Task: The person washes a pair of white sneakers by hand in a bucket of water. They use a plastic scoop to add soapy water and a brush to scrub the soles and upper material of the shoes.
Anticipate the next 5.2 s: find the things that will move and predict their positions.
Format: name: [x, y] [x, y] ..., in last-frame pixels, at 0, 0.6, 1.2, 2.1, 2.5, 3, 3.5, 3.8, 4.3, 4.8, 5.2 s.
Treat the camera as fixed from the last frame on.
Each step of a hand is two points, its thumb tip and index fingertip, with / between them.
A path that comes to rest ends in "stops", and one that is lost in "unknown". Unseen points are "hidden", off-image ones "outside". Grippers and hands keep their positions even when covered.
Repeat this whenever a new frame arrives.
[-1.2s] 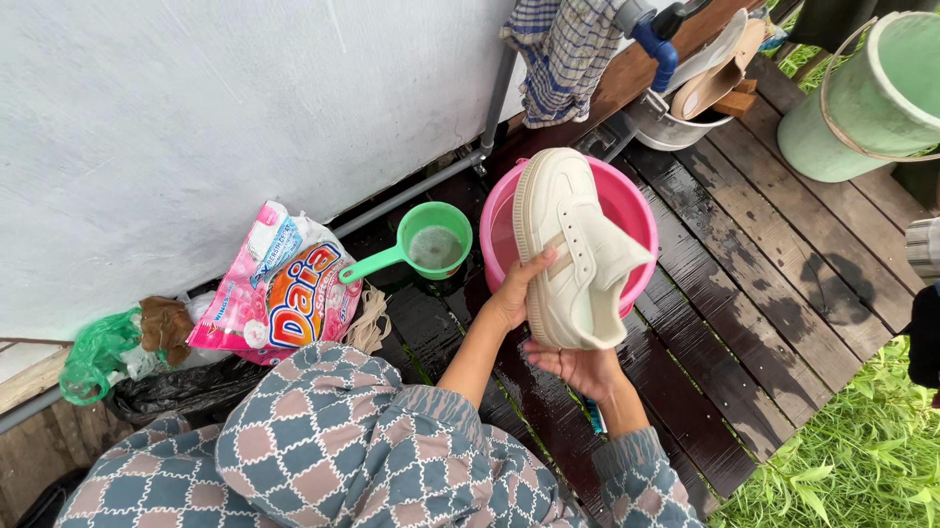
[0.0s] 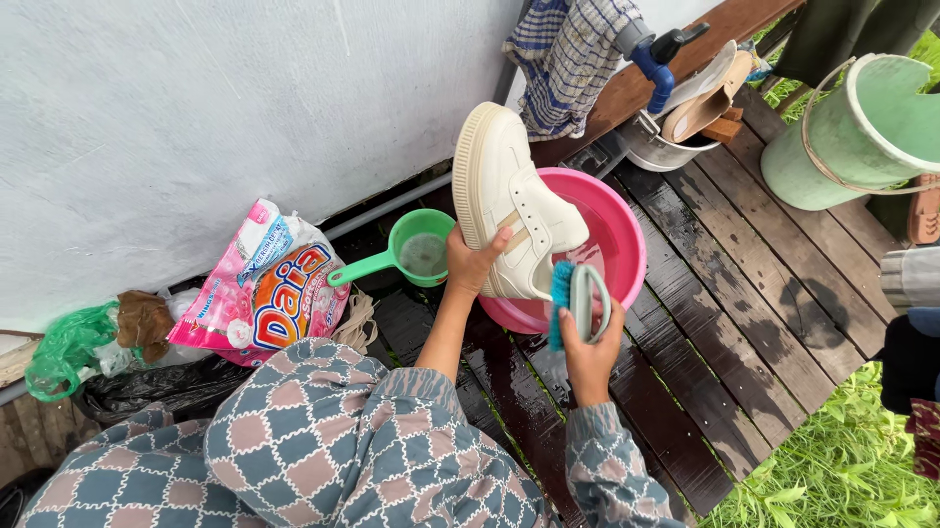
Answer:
white sneaker: [511, 202] [524, 206] [487, 205] [475, 203] [483, 202] [508, 209] [484, 228] [497, 229] [515, 225] [515, 214] [514, 193]
scrub brush with blue bristles: [577, 302] [593, 281] [569, 262] [573, 260] [575, 256] [593, 248] [604, 255] [568, 261] [569, 257] [629, 276] [572, 286]
left hand: [508, 232]/[497, 214] [517, 240]/[503, 217] [483, 229]/[476, 217] [472, 218]/[466, 210] [482, 223]/[474, 215] [503, 232]/[493, 222] [468, 231]/[459, 232] [444, 215]/[491, 211] [453, 199]/[540, 214] [480, 205]/[497, 209] [511, 207]/[495, 194]
right hand: [563, 311]/[595, 293] [577, 295]/[615, 276] [561, 276]/[591, 260] [563, 271]/[600, 249] [563, 274]/[601, 250] [574, 269]/[612, 250] [587, 264]/[625, 253] [553, 277]/[586, 263] [559, 274]/[591, 261] [625, 285]/[651, 285] [565, 297]/[598, 264]

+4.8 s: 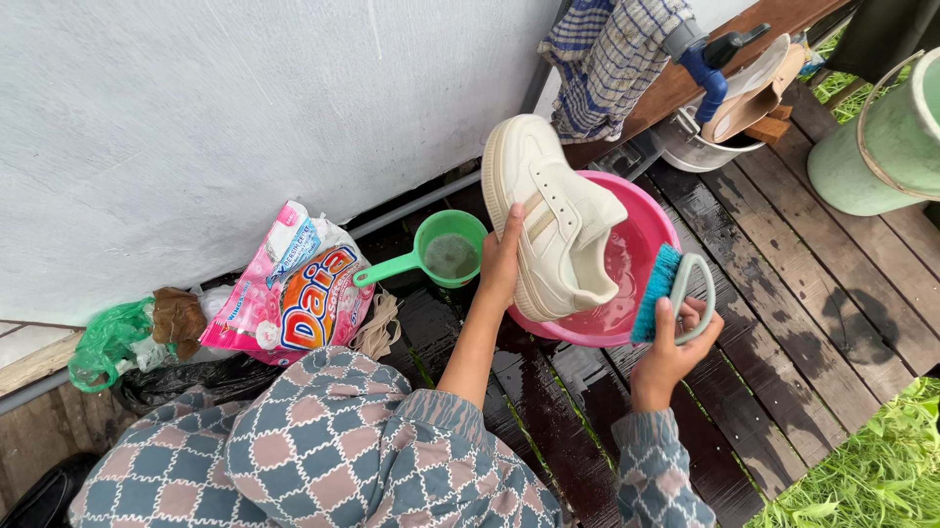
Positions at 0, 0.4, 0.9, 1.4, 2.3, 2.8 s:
white sneaker: [549, 220] [552, 200] [575, 194] [575, 189] [605, 209] [577, 204]
scrub brush with blue bristles: [671, 295] [610, 303] [636, 300] [636, 291] [627, 299] [644, 393]
left hand: [515, 211]/[530, 213] [548, 215]/[531, 200] [571, 234]/[526, 185] [577, 239]/[527, 189] [595, 267]/[574, 192] [556, 234]/[557, 217]
right hand: [664, 301]/[691, 301] [600, 311]/[637, 278] [617, 314]/[657, 288] [632, 293]/[665, 287] [608, 309]/[650, 291] [630, 386]/[660, 402]

